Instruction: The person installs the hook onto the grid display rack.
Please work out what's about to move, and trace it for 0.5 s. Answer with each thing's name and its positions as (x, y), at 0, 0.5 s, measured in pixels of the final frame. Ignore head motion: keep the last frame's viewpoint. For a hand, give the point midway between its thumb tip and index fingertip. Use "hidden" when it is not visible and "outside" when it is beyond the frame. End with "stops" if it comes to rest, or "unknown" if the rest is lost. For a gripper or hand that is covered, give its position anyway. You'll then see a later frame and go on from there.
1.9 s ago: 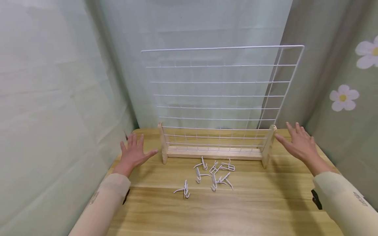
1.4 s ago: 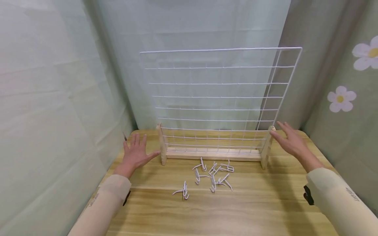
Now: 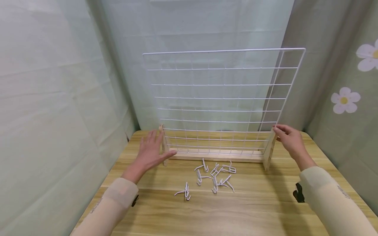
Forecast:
left hand: (162, 141) (170, 142)

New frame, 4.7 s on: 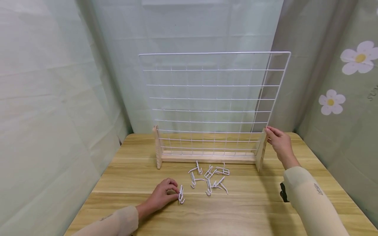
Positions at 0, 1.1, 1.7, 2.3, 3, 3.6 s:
white metal hook: (181, 194) (178, 180) (178, 162) (174, 144) (172, 127) (168, 116)
left hand: (173, 196) (170, 182) (171, 164) (167, 147) (163, 129) (162, 119)

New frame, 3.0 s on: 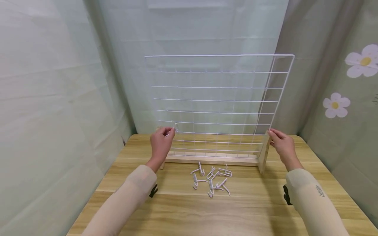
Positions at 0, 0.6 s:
white metal hook: (175, 128) (172, 117)
left hand: (167, 130) (166, 120)

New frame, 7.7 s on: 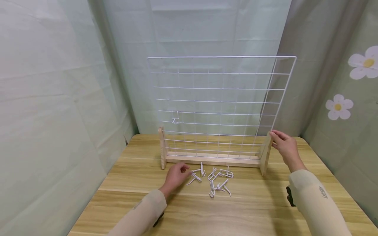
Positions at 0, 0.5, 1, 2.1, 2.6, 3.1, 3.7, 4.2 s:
white metal hook: (196, 178) (196, 178) (196, 177) (195, 177) (194, 175) (193, 167) (189, 157) (189, 147)
left hand: (184, 172) (186, 177) (188, 179) (188, 180) (187, 178) (187, 170) (183, 158) (184, 148)

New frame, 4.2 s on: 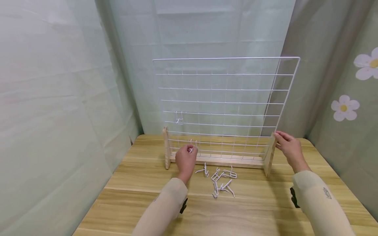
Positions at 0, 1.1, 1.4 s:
white metal hook: (193, 147) (192, 123) (192, 119)
left hand: (188, 148) (187, 125) (187, 120)

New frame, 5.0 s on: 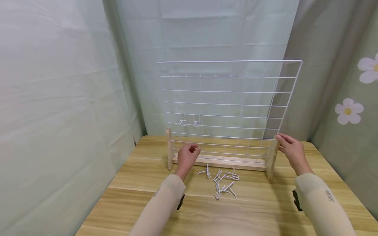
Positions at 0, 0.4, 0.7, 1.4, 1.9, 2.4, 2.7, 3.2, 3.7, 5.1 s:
white metal hook: (208, 171) (208, 171) (208, 171) (208, 171) (208, 171) (208, 170) (208, 171) (208, 171) (208, 170) (203, 165)
left hand: (193, 149) (194, 158) (195, 162) (198, 169) (200, 172) (200, 172) (200, 172) (201, 173) (201, 172) (195, 166)

